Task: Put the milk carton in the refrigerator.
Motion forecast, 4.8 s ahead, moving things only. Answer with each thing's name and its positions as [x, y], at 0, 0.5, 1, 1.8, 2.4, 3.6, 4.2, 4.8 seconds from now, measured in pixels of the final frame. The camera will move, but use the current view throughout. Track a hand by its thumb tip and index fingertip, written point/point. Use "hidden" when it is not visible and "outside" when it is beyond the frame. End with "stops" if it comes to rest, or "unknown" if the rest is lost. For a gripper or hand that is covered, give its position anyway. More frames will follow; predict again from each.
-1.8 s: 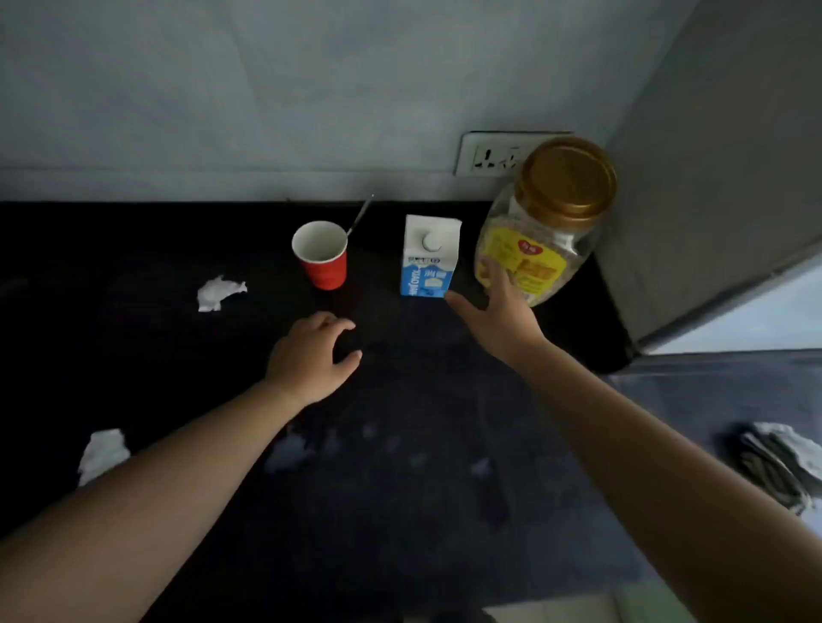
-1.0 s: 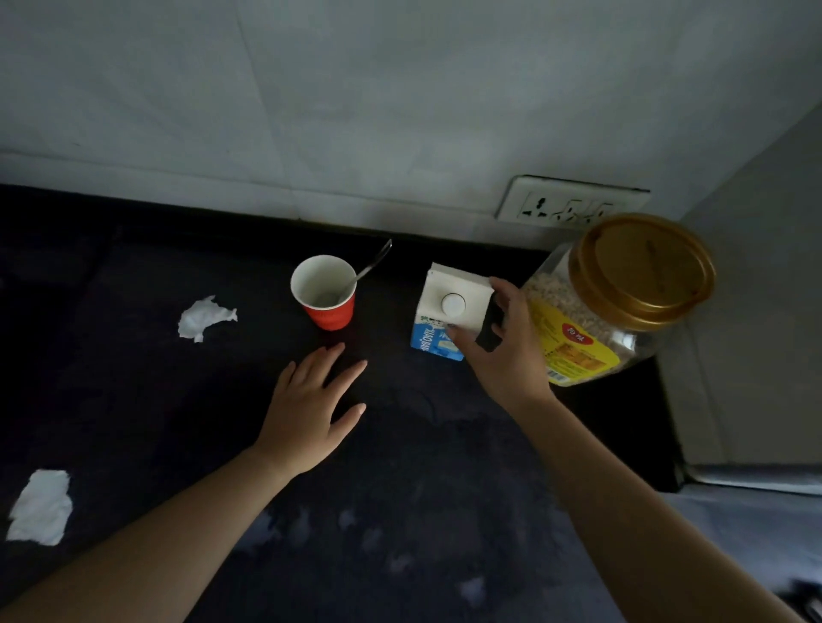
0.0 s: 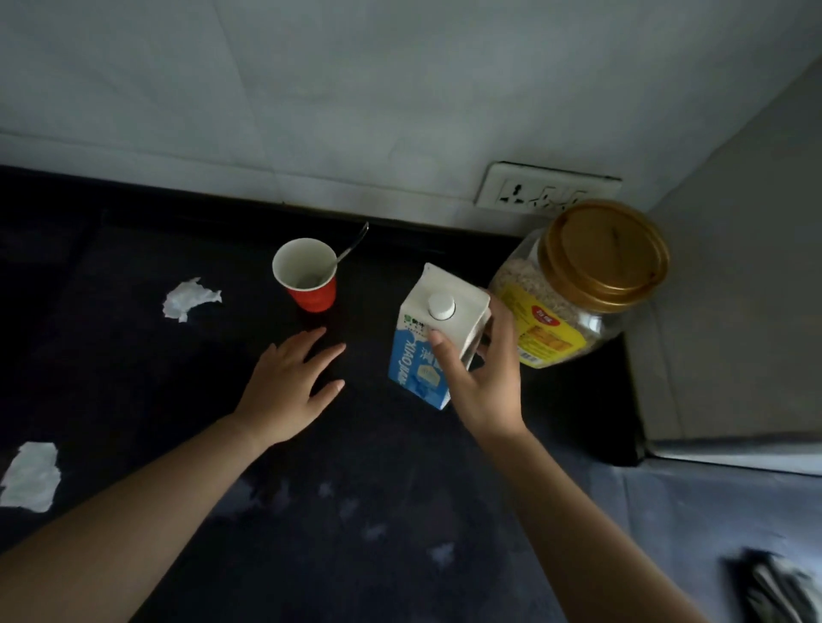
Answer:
blue and white milk carton: [435, 337] [466, 532] outside hidden hidden hidden hidden hidden
left hand: [341, 382]/[338, 349] [320, 566]/[309, 520] outside unknown
right hand: [433, 332]/[473, 293] [474, 545]/[493, 451] outside unknown

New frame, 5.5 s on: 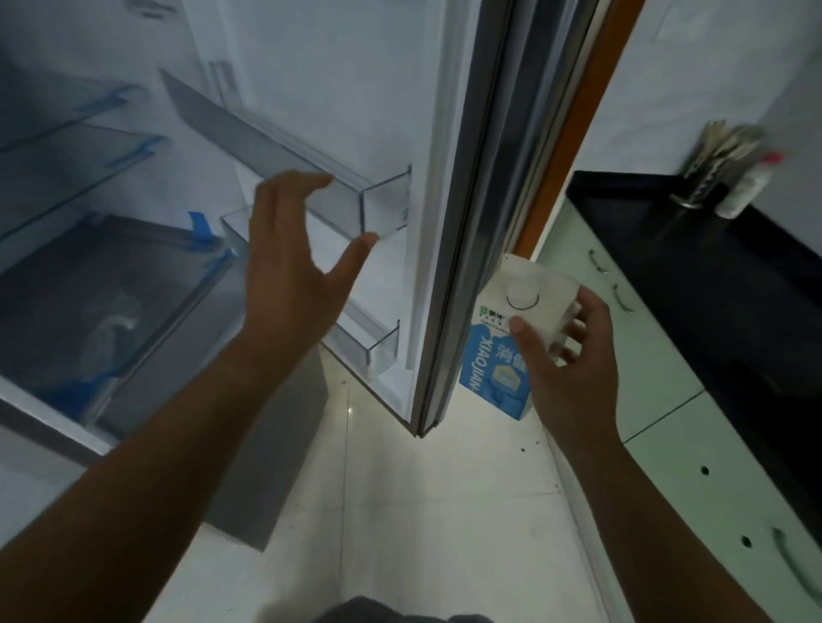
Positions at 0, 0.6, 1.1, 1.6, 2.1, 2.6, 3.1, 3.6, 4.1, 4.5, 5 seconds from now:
blue and white milk carton: [512, 337] [493, 243] [491, 213] [407, 207] [122, 164] outside outside outside outside stops
grey upper refrigerator door: [366, 167] [384, 65] [390, 58] [260, 110] stops
left hand: [370, 236]/[329, 191] [426, 138]/[428, 120] [449, 125]/[449, 106] [339, 158]/[324, 137] outside outside outside outside outside outside [354, 97]/[351, 74]
right hand: [516, 321]/[559, 292] [494, 224]/[528, 209] [488, 192]/[520, 181] [409, 192]/[415, 169] [110, 144]/[108, 104] outside outside outside outside [167, 94]/[184, 68] [424, 104]/[436, 82]

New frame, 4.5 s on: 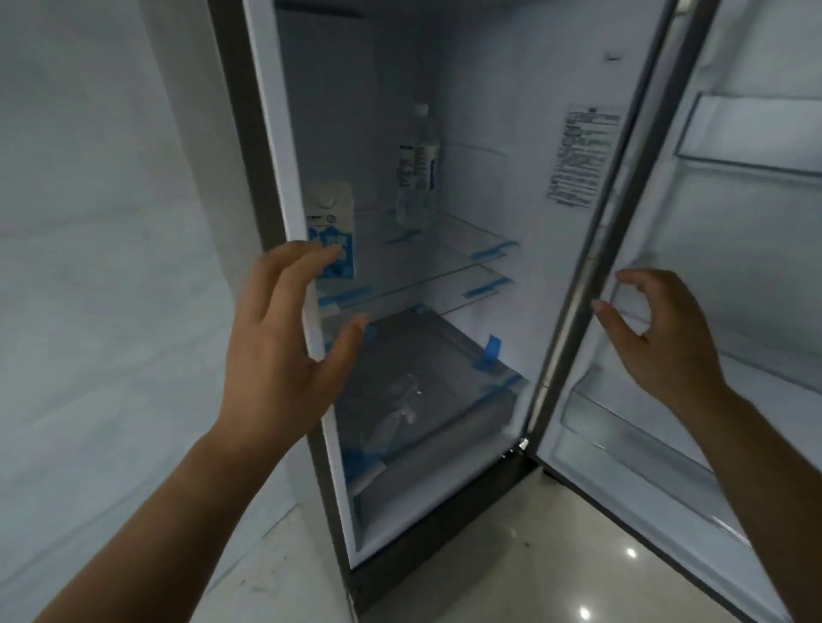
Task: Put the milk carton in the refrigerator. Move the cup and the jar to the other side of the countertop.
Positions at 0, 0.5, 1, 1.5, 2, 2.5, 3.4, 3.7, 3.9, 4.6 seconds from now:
grey upper refrigerator door: [732, 270] [732, 270] outside outside outside outside [574, 286] [481, 255] [458, 253] [435, 458]
left hand: [362, 309]/[330, 250] outside outside outside outside outside [389, 491]/[352, 386] [352, 411]/[297, 336] [333, 392]/[288, 329] outside
right hand: [592, 304]/[610, 278] outside outside outside outside outside [476, 494]/[528, 365] [382, 407]/[419, 315] [374, 383]/[399, 311] outside/[402, 588]

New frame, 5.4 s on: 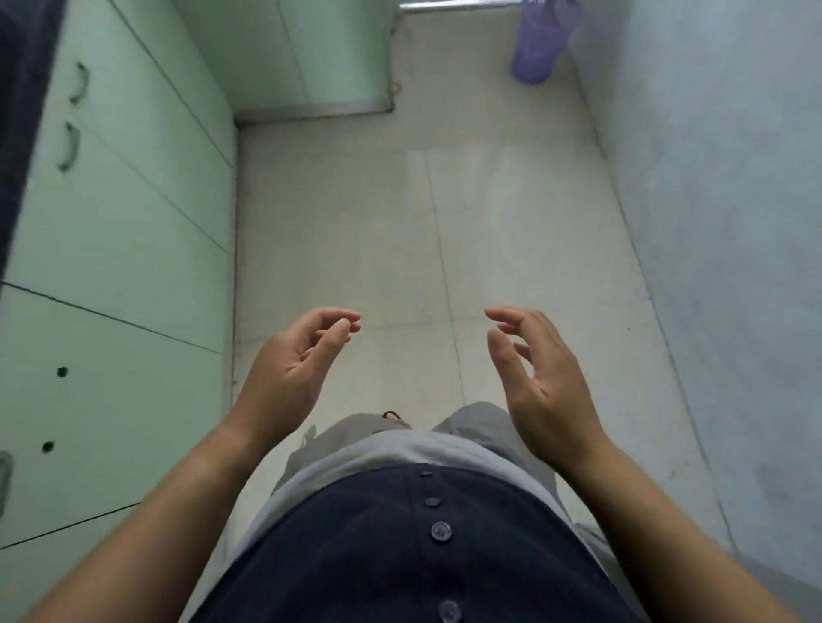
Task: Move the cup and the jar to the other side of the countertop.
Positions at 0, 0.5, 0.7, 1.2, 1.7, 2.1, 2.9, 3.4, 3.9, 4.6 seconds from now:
left hand: [343, 324]/[363, 320] [194, 150]/[218, 161] [131, 46]/[158, 68] outside outside outside outside outside outside outside
right hand: [497, 332]/[483, 313] [303, 108]/[304, 118] outside/[245, 15] outside outside outside outside outside outside outside

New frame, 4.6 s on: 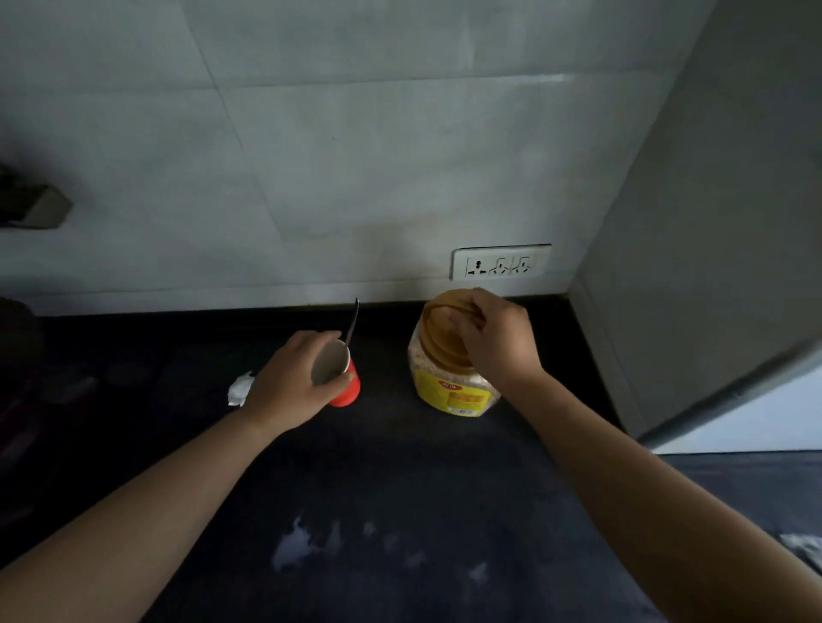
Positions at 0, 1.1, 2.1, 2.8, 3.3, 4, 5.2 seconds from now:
red paper cup: [337, 372] outside hidden hidden hidden outside outside
oat jar with gold lid and yellow label: [452, 355] outside outside outside outside outside outside
metal spoon: [352, 328] outside hidden hidden hidden hidden outside
left hand: [351, 376]/[338, 334] outside unknown
right hand: [451, 310]/[447, 307] outside unknown

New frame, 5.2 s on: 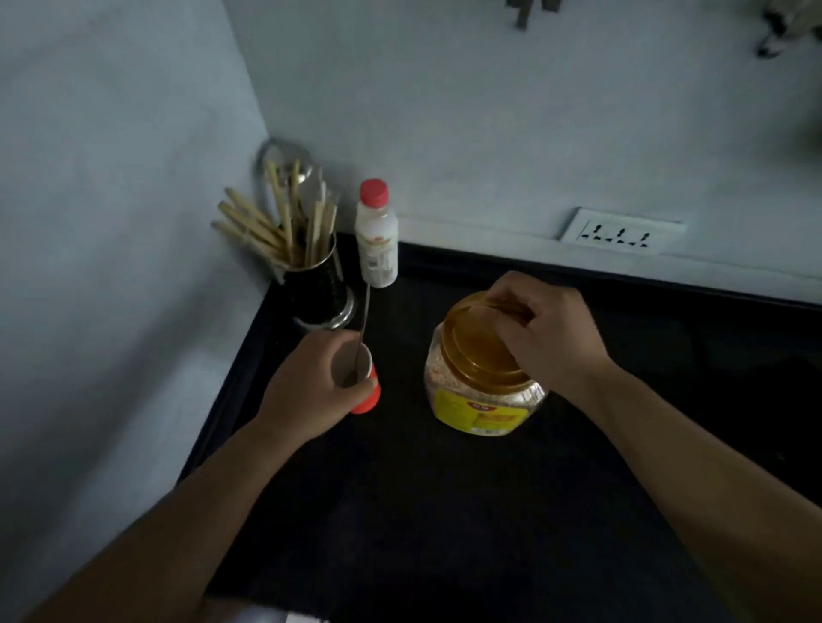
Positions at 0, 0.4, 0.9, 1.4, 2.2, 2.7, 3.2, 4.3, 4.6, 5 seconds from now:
red paper cup: [358, 376] [366, 301] [385, 304] [390, 302] [380, 304] stops
oat jar with gold lid and yellow label: [484, 366] [446, 252] [452, 244] stops
metal spoon: [365, 315] [371, 249] [396, 261] [410, 276] [409, 286] [401, 284] [394, 252] [330, 241] hidden hidden
left hand: [377, 381]/[367, 342] [378, 297]/[368, 264] [398, 305]/[389, 270] [404, 309]/[395, 274] [340, 387]/[331, 351] [334, 388]/[332, 361] [334, 389]/[332, 363] [333, 388]/[332, 362] [336, 384]/[328, 357] [386, 414]/[388, 403]
right hand: [478, 305]/[480, 306] [439, 194]/[444, 196] [473, 237]/[497, 210] [445, 380]/[463, 342] [396, 307]/[406, 291] [403, 279]/[405, 282] [398, 245]/[397, 245] [324, 249]/[334, 227] [356, 285]/[373, 270] [462, 418]/[477, 399]

